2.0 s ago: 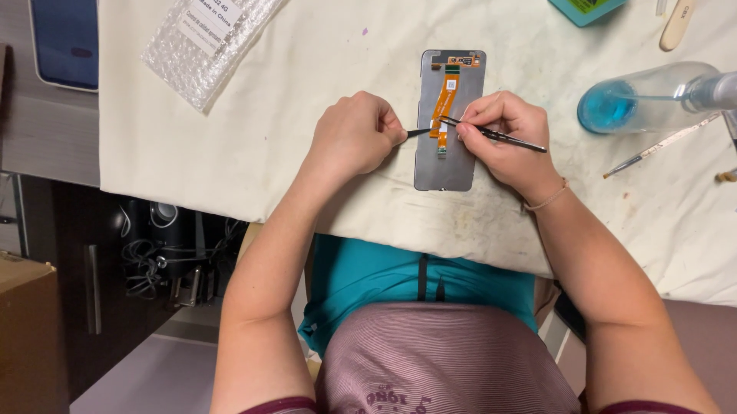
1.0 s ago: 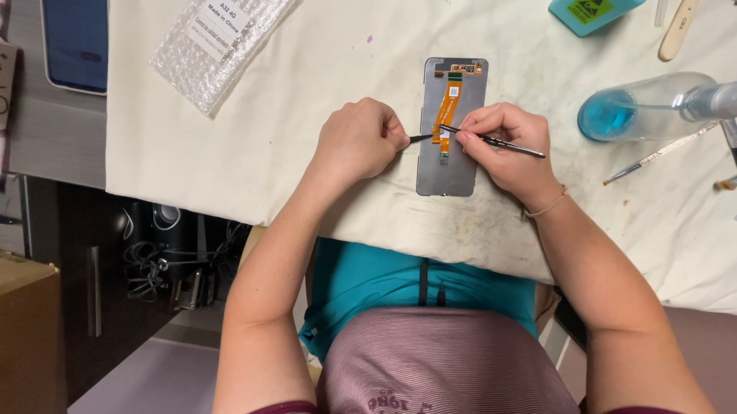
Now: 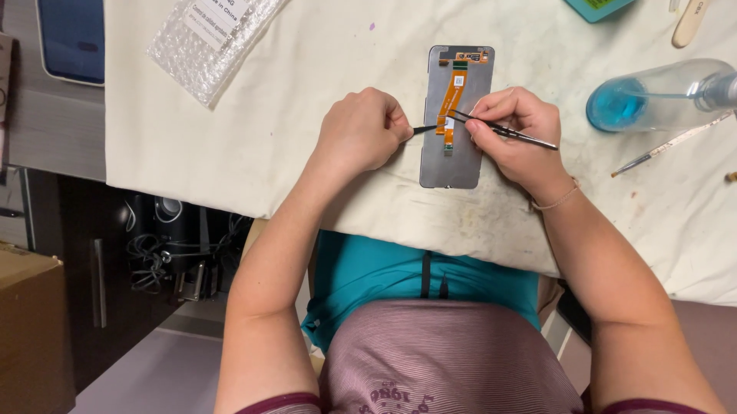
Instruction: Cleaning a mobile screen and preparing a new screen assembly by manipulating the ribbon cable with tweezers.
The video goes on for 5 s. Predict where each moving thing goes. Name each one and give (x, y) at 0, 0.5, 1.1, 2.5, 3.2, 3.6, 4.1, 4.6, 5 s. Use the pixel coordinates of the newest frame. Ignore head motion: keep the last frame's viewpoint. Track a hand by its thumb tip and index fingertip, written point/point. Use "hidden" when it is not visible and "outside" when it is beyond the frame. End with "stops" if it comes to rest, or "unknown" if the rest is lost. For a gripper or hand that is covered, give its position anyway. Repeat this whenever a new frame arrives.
black curved-tip tweezers: (503, 131) (502, 132) (500, 134) (503, 131) (522, 120) stops
straight dark gray tweezers: (415, 131) (416, 130) (415, 132) (415, 130) (401, 122) (407, 139) (426, 132) (434, 127) (411, 126)
left hand: (398, 129)/(400, 138) (398, 129)/(399, 138) (398, 129)/(398, 139) (399, 129)/(399, 139) (398, 127)/(405, 105) (398, 136)/(418, 132) (407, 128)/(421, 126) (418, 122)/(428, 120) (408, 126)/(410, 124)
right hand: (470, 120)/(483, 118) (468, 122)/(480, 120) (469, 122)/(482, 123) (469, 118)/(479, 121) (487, 108)/(507, 112) (485, 107)/(506, 112) (483, 106)/(504, 109) (484, 105)/(504, 107) (487, 108)/(507, 115)

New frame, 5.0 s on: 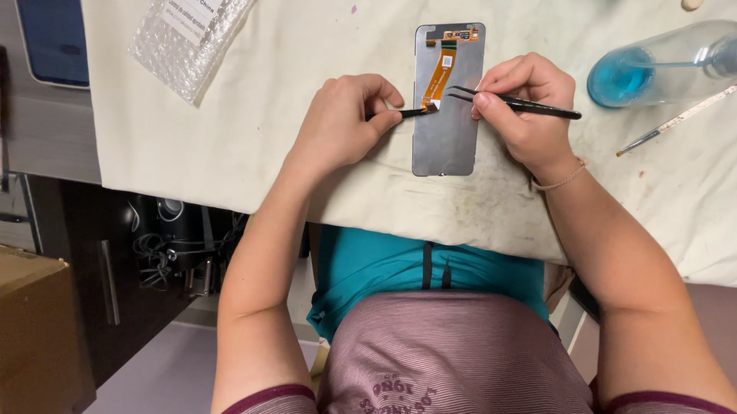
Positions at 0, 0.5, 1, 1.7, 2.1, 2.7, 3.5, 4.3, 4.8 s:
black curved-tip tweezers: (515, 103) (506, 109) (507, 107) (505, 110) (506, 109) (498, 114) (501, 107) (508, 108) (506, 110)
right hand: (476, 91)/(497, 97) (465, 101)/(483, 108) (466, 97)/(483, 105) (464, 100)/(484, 111) (465, 98)/(484, 109) (456, 117)/(475, 101) (459, 103)/(478, 103) (467, 102)/(485, 101) (467, 103)/(482, 100)

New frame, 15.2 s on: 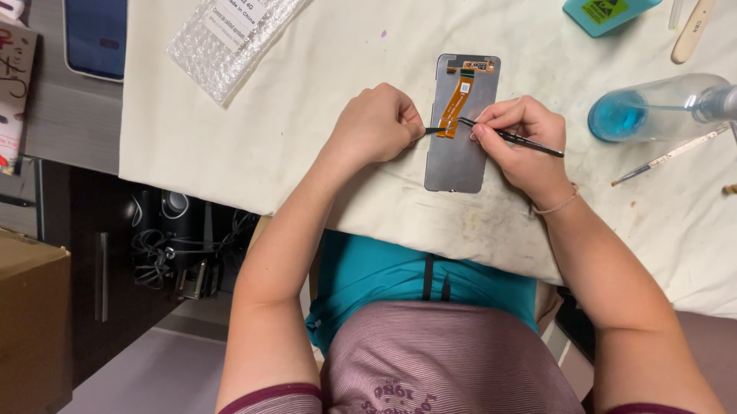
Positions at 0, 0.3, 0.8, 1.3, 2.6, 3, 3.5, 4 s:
black curved-tip tweezers: (511, 137) (514, 137) (526, 126) (523, 127) (507, 94) stops
straight dark gray tweezers: (425, 130) (421, 133) (410, 68) (418, 69) (399, 76) stops
left hand: (412, 129)/(414, 137) (412, 133)/(411, 139) (405, 73)/(411, 67) (415, 68)/(418, 67) (422, 111)/(429, 72) (450, 116)/(427, 70) (451, 126)/(438, 71) (448, 123)/(437, 72)
right hand: (477, 124)/(492, 128) (480, 124)/(497, 125) (493, 112)/(514, 117) (490, 113)/(510, 115) (474, 82)/(492, 89) stops

